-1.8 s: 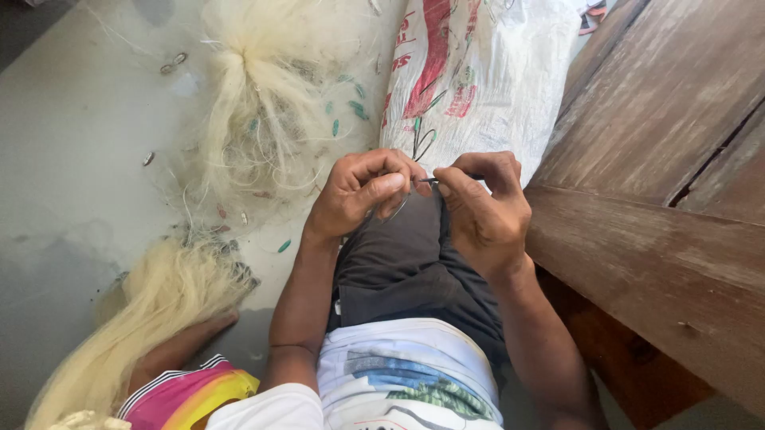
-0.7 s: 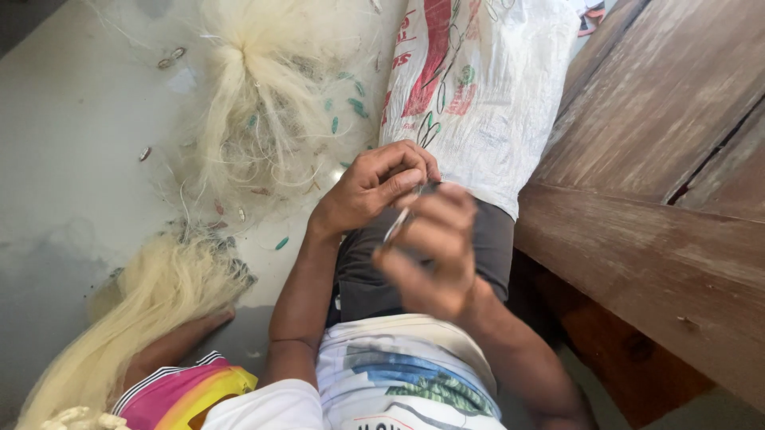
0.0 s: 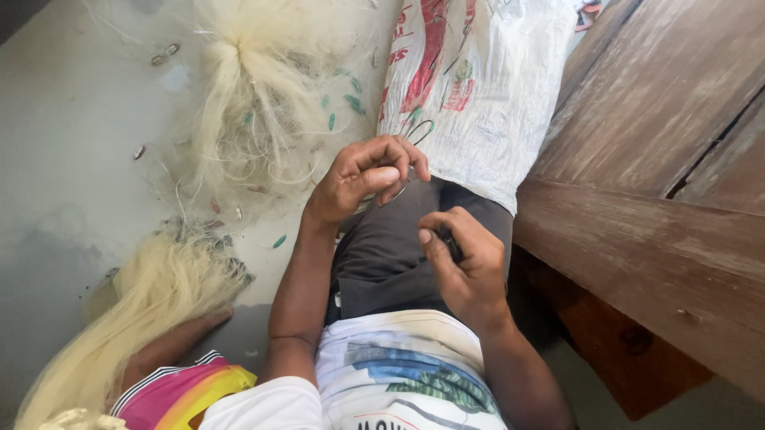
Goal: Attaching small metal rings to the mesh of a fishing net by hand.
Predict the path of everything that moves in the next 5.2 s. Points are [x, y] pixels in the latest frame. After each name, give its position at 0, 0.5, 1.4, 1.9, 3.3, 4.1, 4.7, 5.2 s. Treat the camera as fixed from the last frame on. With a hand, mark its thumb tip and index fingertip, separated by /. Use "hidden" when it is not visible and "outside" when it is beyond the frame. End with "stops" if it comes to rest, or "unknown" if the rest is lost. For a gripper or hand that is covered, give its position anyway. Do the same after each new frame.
black netting needle: [449, 241] [485, 202] [470, 171] [463, 156] [463, 178] [450, 198] [422, 186] [418, 204]
fishing net with attached rings: [430, 79] [425, 83] [430, 73] [441, 67] [420, 78] [434, 103] [422, 102] [410, 107]
thin metal ring: [394, 191] [393, 186] [392, 178] [399, 151] [398, 197] [405, 218] [405, 206] [397, 207]
left hand: [394, 171]/[401, 178] [411, 184]/[397, 190] [391, 163]/[381, 166] [374, 129]/[369, 136] [374, 187]/[349, 196] [379, 216]/[361, 211] [388, 223]/[367, 216] [384, 229]/[362, 219]
right hand: [425, 228]/[416, 230] [464, 203]/[455, 197] [450, 170]/[424, 170] [453, 146]/[447, 139] [454, 174]/[436, 165] [475, 180]/[428, 179] [434, 180]/[424, 191] [447, 200]/[425, 204]

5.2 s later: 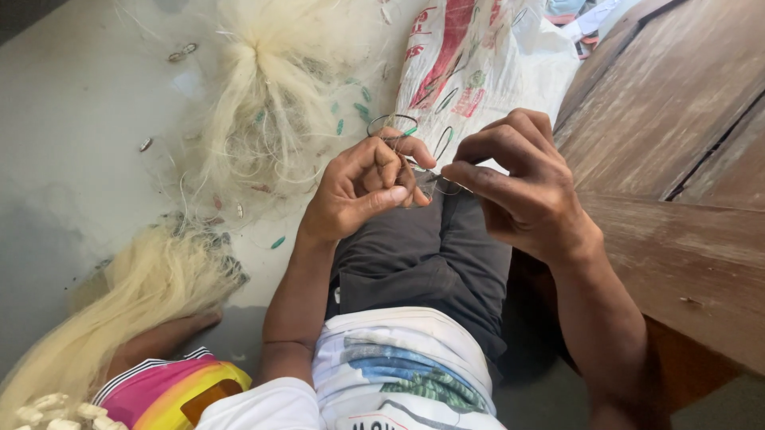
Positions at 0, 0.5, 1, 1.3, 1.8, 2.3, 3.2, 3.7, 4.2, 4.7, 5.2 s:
black netting needle: [438, 178] [369, 230] [399, 217] [418, 208] [452, 193] [497, 232] [480, 228] [454, 243] [462, 245] [462, 246] [480, 221]
fishing net with attached rings: [440, 84] [466, 82] [464, 76] [454, 77] [458, 82] [457, 80] [469, 90] [457, 94] stops
thin metal ring: [418, 179] [423, 184] [427, 188] [421, 186] [422, 191] [421, 186] [430, 191] [425, 196] [421, 196] [416, 197] [418, 190]
left hand: [403, 200]/[385, 188] [402, 190]/[398, 176] [413, 202]/[390, 173] [412, 188]/[387, 173] [421, 185]/[402, 178] [418, 182]/[405, 179] [425, 184]/[406, 178] [422, 194]/[402, 185] [435, 201]/[409, 187] [422, 194]/[399, 185] [419, 181]/[397, 177]
right hand: [464, 179]/[447, 176] [394, 237]/[393, 228] [267, 361]/[264, 352] [411, 259]/[403, 254] [447, 193]/[452, 182] [504, 278]/[500, 242] [463, 219]/[454, 218] [434, 231]/[425, 235] [443, 237]/[434, 243] [443, 242]/[434, 248] [459, 226]/[454, 228]

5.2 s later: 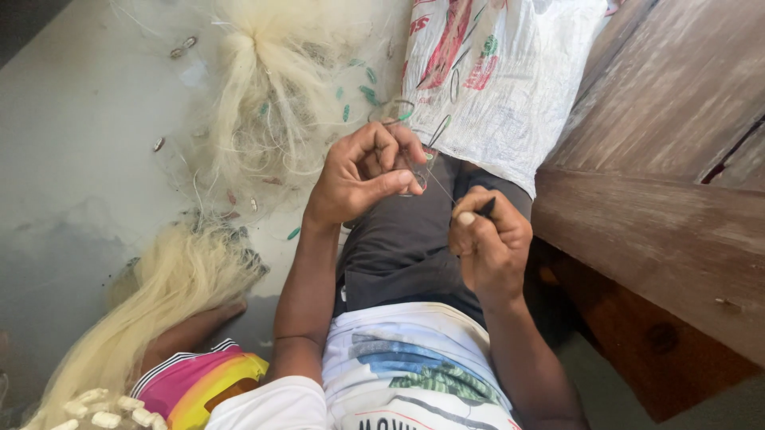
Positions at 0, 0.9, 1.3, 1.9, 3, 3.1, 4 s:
black netting needle: [485, 209] [433, 235] [433, 233] [514, 169] [404, 167] [409, 183] [430, 178]
fishing net with attached rings: [442, 72] [434, 64] [445, 58] [434, 57] [446, 48] stops
thin metal ring: [412, 183] [392, 164] [392, 166] [385, 181] [392, 179] [392, 178] [395, 188]
left hand: [414, 173]/[389, 170] [427, 171]/[405, 169] [432, 173]/[400, 174] [368, 139]/[343, 150] [394, 133]/[381, 137] [397, 138]/[381, 140] [394, 140]/[374, 144]
right hand: [463, 217]/[457, 219] [413, 219]/[408, 206] [400, 224]/[396, 195] [491, 169]/[500, 137] [406, 167]/[403, 144] [396, 180]/[396, 165] [436, 176]/[427, 163]

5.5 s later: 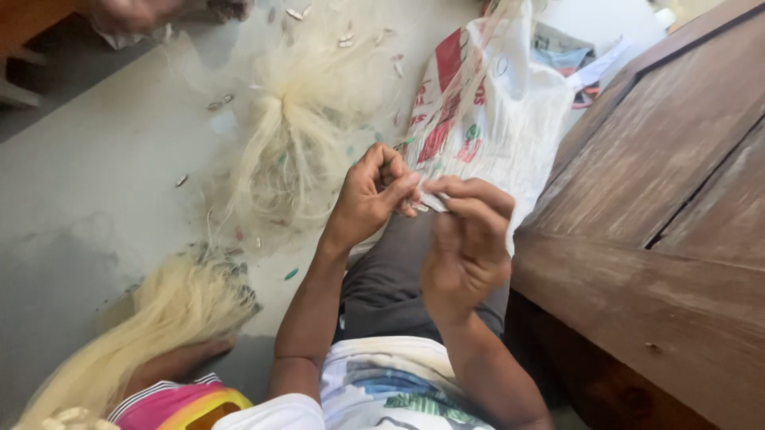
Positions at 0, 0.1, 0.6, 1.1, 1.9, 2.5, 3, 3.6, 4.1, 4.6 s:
black netting needle: [445, 198] [488, 213] [449, 212] [446, 220] [442, 233] [452, 237] [459, 239] [450, 257] [507, 237] [437, 207]
fishing net with attached rings: [452, 107] [456, 104] [449, 96] [457, 94] [465, 90] [460, 91] [449, 92] [482, 89] [445, 97] [452, 102]
thin metal ring: hidden hidden [404, 199] hidden hidden hidden hidden hidden [420, 192] [413, 192]
left hand: [414, 177]/[401, 177] [413, 178]/[396, 175] [402, 179]/[393, 176] [420, 180]/[409, 175] [430, 172]/[414, 167] [445, 186]/[435, 162] [463, 176]/[446, 164] [463, 164]/[430, 159] [404, 164]/[382, 162] [407, 174]/[386, 176]
right hand: [439, 206]/[445, 201] [500, 210]/[509, 202] [430, 201]/[429, 191] [421, 209]/[416, 208] [419, 220]/[416, 216] [415, 239]/[414, 231] [443, 228]/[442, 226] [434, 237]/[428, 239] [492, 240]/[498, 203] [442, 210]/[433, 192]

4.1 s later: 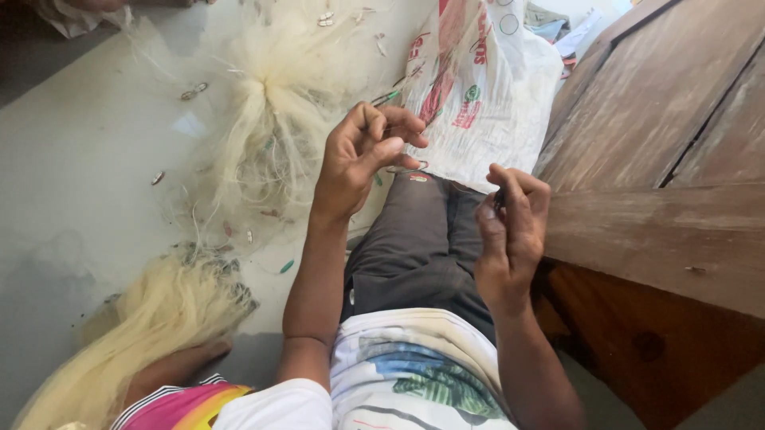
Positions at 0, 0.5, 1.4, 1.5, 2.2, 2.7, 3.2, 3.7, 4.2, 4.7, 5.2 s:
black netting needle: [500, 198] [431, 175] [430, 161] [430, 166] [391, 50] [421, 122] [439, 163] [454, 165] [469, 167] [496, 160] [502, 175]
fishing net with attached rings: [433, 69] [439, 74] [446, 85] [448, 84] [439, 90] [432, 94] [443, 97] [439, 96] [439, 100] [432, 98] [424, 96]
thin metal ring: [412, 165] [407, 164] hidden hidden [430, 171] [417, 177] [418, 180] [421, 175] [422, 176] [415, 170] [410, 169]
left hand: [396, 137]/[373, 139] [400, 147]/[379, 150] [409, 158]/[395, 161] [422, 157]/[407, 164] [432, 178]/[410, 159] [412, 161]/[387, 158] [415, 162]/[392, 160] [413, 169]/[388, 157] [417, 169]/[395, 156] [411, 168]/[392, 162] [411, 175]/[385, 160]
right hand: [486, 204]/[489, 167] [436, 179]/[428, 161] [423, 167]/[436, 140] [420, 164]/[427, 145] [384, 78]/[394, 43] [459, 148]/[431, 127] [448, 169]/[440, 163] [472, 165]/[468, 151] [455, 164]/[451, 152] [466, 163]/[462, 167] [475, 192]/[471, 192]

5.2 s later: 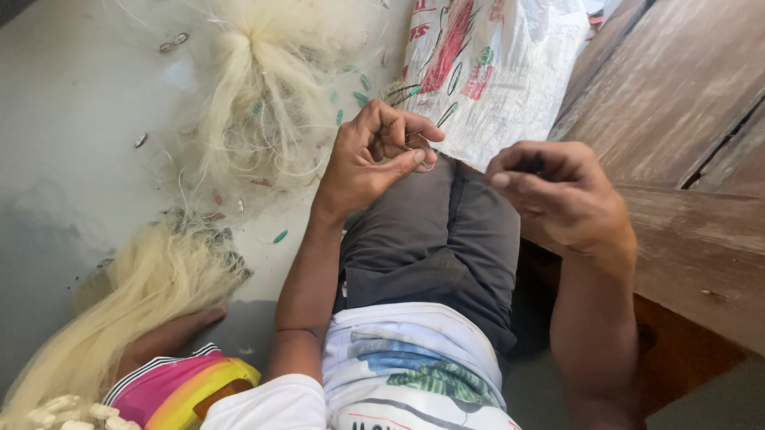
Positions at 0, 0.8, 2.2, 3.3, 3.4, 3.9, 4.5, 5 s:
black netting needle: [533, 164] [605, 166] [617, 132] [599, 89] [592, 92] [555, 108] [512, 126] [397, 212]
fishing net with attached rings: [440, 62] [441, 62] [439, 70] [444, 64] [445, 64] [443, 65] [445, 65] [460, 66]
right hand: [500, 183]/[494, 183] [568, 185]/[552, 185] [585, 140]/[580, 146] [570, 102]/[562, 103] [568, 82]/[557, 84] [552, 61]/[543, 60] [465, 133]/[451, 128] [388, 190]/[383, 185]

